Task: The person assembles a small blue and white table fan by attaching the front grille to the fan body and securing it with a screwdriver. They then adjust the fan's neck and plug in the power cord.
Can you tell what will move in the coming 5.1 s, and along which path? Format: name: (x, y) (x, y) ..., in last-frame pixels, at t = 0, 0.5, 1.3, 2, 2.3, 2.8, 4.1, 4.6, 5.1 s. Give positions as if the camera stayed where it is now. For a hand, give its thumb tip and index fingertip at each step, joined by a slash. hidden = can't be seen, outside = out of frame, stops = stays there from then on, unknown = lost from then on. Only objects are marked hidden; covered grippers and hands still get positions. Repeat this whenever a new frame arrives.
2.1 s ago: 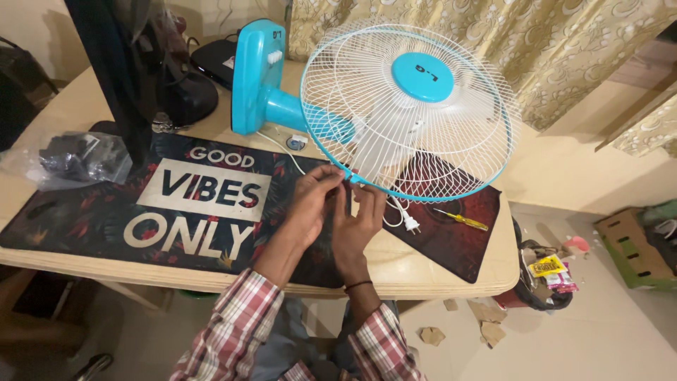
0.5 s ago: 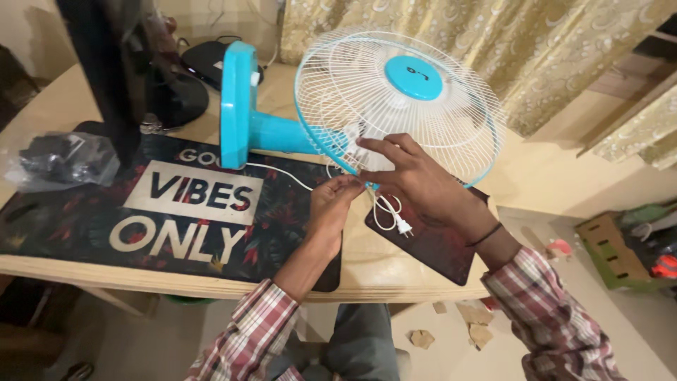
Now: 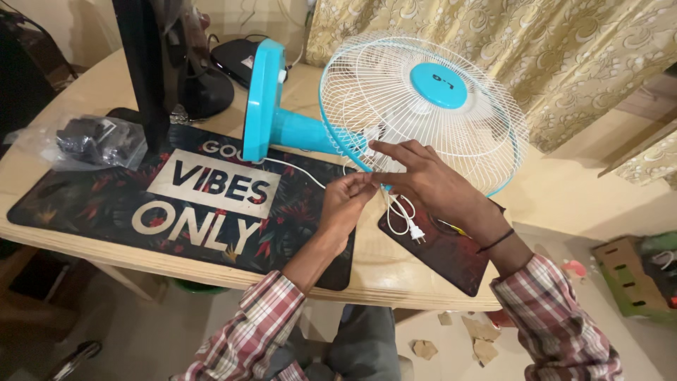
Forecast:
blue and white table fan: (394, 119) (394, 119) (395, 118) (394, 110) (393, 110) (393, 111) (403, 106) stops
left hand: (375, 186)/(378, 181) (375, 191)/(374, 184) (315, 194)/(311, 175) (339, 178)/(337, 168) (377, 174)/(367, 166) (382, 175)/(373, 167) (384, 177)/(382, 166) (380, 169)/(373, 160) (383, 168)/(371, 160)
right hand: (393, 197)/(370, 178) (402, 202)/(373, 182) (413, 203)/(376, 183) (416, 191)/(383, 174) (412, 185)/(387, 173) (418, 185)/(385, 172) (422, 181)/(388, 164) (417, 183)/(390, 163) (412, 177)/(394, 163)

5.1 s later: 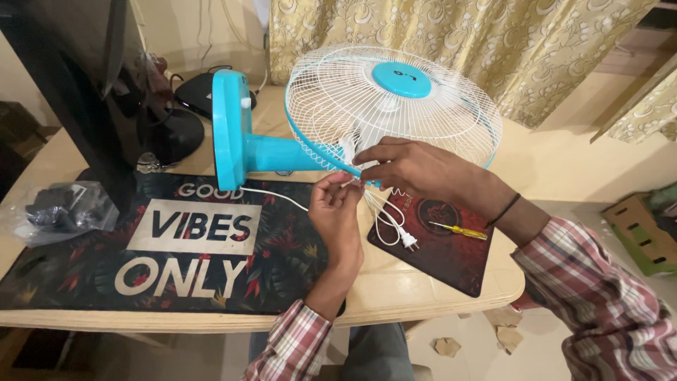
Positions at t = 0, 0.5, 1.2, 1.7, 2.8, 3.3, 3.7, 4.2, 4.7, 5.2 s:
left hand: (356, 184)/(343, 178) (354, 179)/(359, 183) (357, 186)/(357, 179) (364, 189)/(358, 182) (358, 187)/(349, 180) (356, 184)/(347, 174) (355, 185)/(354, 175) (358, 184)/(359, 176) (360, 182)/(348, 174) (362, 184)/(353, 181)

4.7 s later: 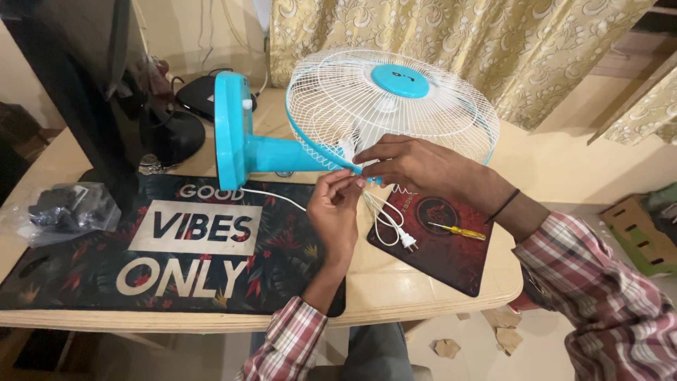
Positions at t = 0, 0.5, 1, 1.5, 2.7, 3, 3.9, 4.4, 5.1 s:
left hand: (361, 181)/(349, 173) (363, 183)/(354, 180) (364, 184)/(351, 179) (363, 182)/(347, 175) (362, 183)/(339, 178) (364, 182)/(336, 176) (363, 182)/(338, 178) (363, 183)/(340, 184) (362, 180)/(332, 175)

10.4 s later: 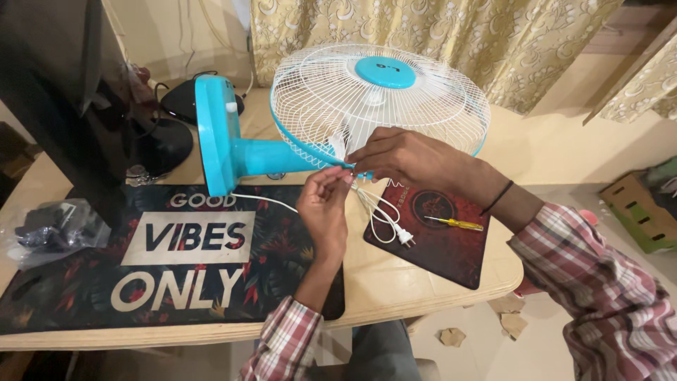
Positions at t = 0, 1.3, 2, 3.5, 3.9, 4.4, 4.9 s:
left hand: (350, 177)/(338, 168) (363, 182)/(358, 169) (360, 185)/(357, 172) (351, 166)/(345, 156) (349, 169)/(347, 161) (352, 170)/(354, 163) (345, 164)/(351, 165)
right hand: (376, 184)/(356, 170) (384, 181)/(386, 177) (373, 179)/(384, 179) (361, 169)/(379, 173) stops

